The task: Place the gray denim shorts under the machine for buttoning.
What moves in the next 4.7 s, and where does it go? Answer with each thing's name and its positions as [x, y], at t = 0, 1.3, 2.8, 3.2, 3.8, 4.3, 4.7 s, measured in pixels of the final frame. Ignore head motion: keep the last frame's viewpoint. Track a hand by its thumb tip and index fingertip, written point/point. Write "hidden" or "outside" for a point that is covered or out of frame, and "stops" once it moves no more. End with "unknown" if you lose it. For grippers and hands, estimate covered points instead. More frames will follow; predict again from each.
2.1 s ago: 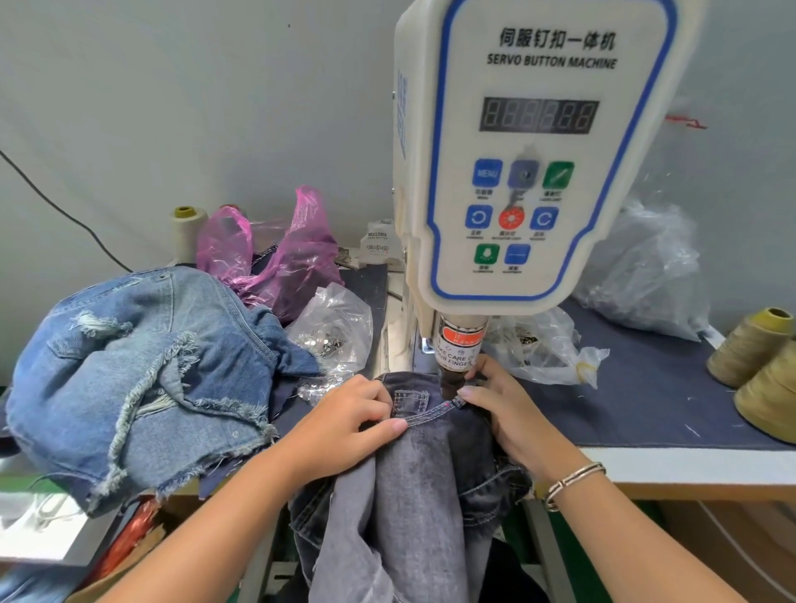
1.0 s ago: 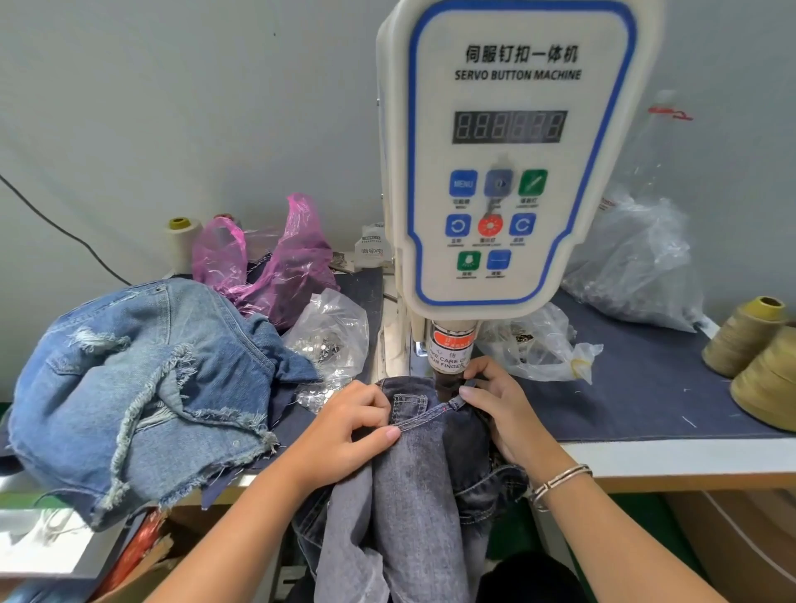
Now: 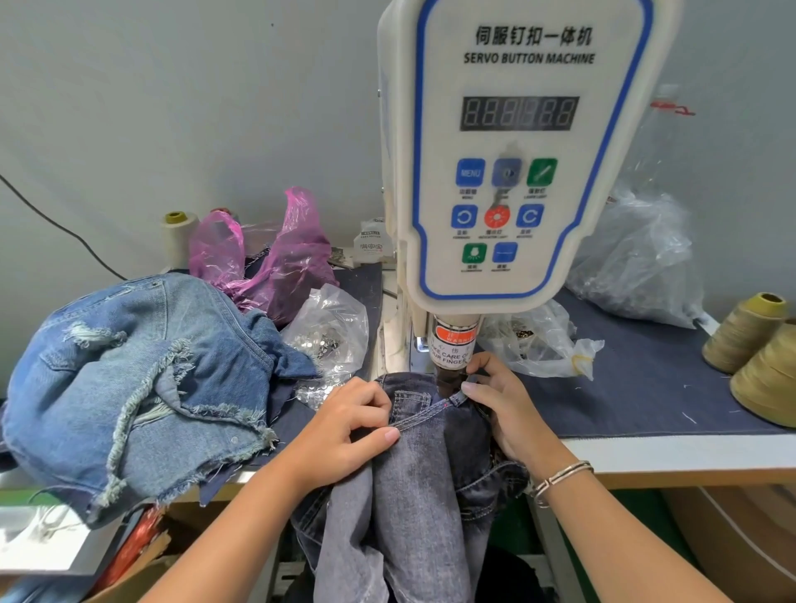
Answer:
gray denim shorts: [408, 492] [407, 489] hidden [267, 394] [249, 378] stops
right hand: [456, 388]/[465, 375] [463, 388]/[462, 373] [529, 340]/[522, 342] [525, 346]/[521, 347] [525, 339]/[523, 349] [454, 385]/[452, 382] [443, 392]/[438, 390]

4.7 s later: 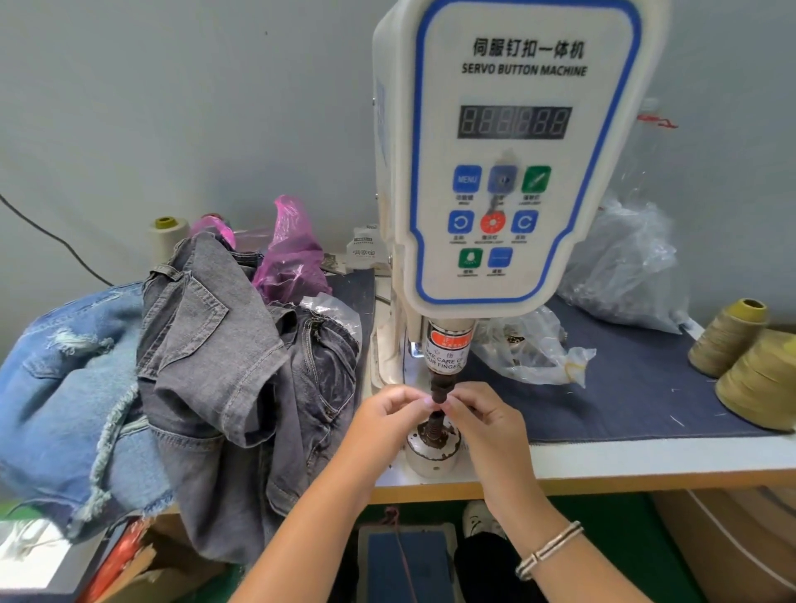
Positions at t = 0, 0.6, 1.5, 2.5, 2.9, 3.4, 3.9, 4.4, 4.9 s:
gray denim shorts: [243, 385] [243, 385] [243, 385] [228, 396] [229, 387] [233, 384] [231, 386] [235, 395] [235, 395]
left hand: [431, 397]/[440, 405] [437, 399]/[449, 404] [433, 409]/[450, 406] [275, 332]/[320, 319] [310, 347]/[320, 351] [305, 347]/[312, 354] [324, 340]/[321, 352] [428, 400]/[429, 402] [438, 405]/[437, 407]
right hand: [437, 398]/[432, 396] [454, 401]/[444, 388] [441, 412]/[430, 404] [465, 374]/[452, 368] stops

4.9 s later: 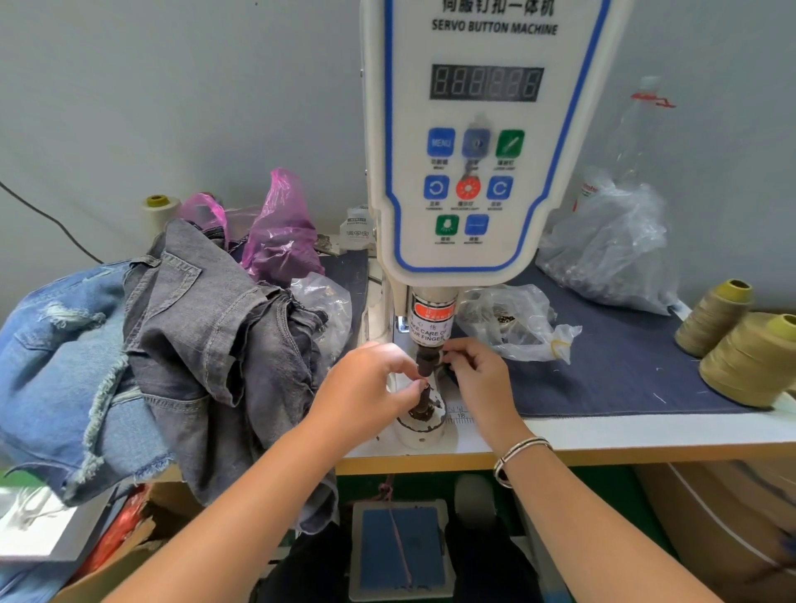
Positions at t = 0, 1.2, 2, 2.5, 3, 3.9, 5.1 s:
gray denim shorts: [226, 367] [226, 367] [236, 371] [251, 396] [272, 430] [398, 482] [419, 502]
left hand: [425, 379]/[424, 381] [317, 288]/[322, 264] [204, 287]/[218, 252] unknown
right hand: [450, 353]/[439, 346] [453, 354]/[439, 346] [363, 405]/[335, 398] [265, 358]/[291, 275] [334, 368]/[333, 390] [425, 407]/[401, 396] [451, 469]/[397, 445]

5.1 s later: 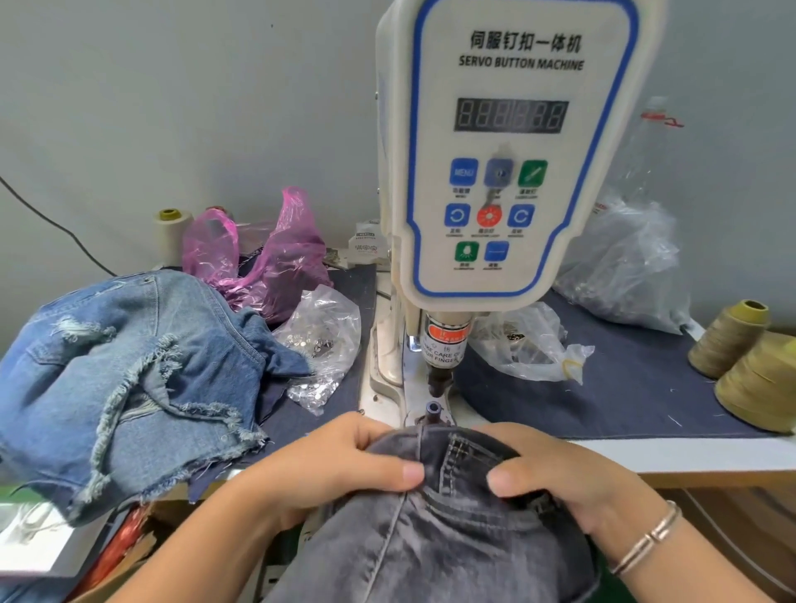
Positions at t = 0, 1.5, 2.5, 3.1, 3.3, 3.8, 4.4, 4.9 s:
gray denim shorts: [429, 528] [421, 489] [428, 491] stops
left hand: [429, 485]/[434, 476] [406, 372]/[414, 373] [395, 416]/[404, 399] [412, 421]/[395, 400] [406, 423]/[394, 399] [409, 417]/[401, 396] stops
right hand: [465, 498]/[409, 470] [441, 381]/[429, 367] [468, 407]/[445, 366] stops

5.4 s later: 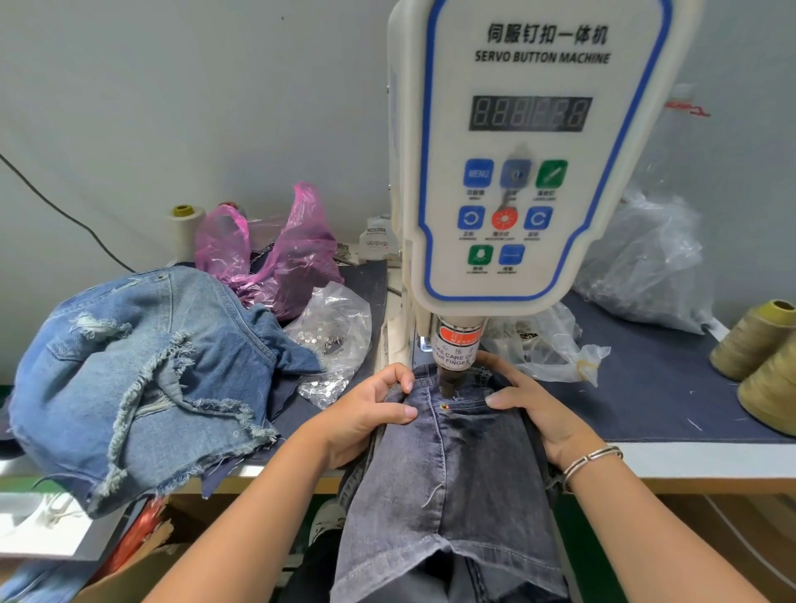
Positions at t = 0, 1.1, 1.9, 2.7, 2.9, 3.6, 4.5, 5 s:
gray denim shorts: [448, 491] [435, 503] hidden [183, 380] [166, 367] stops
left hand: [422, 417]/[412, 394] [386, 472]/[399, 459] unknown
right hand: [484, 403]/[460, 359] [455, 464]/[461, 434] unknown

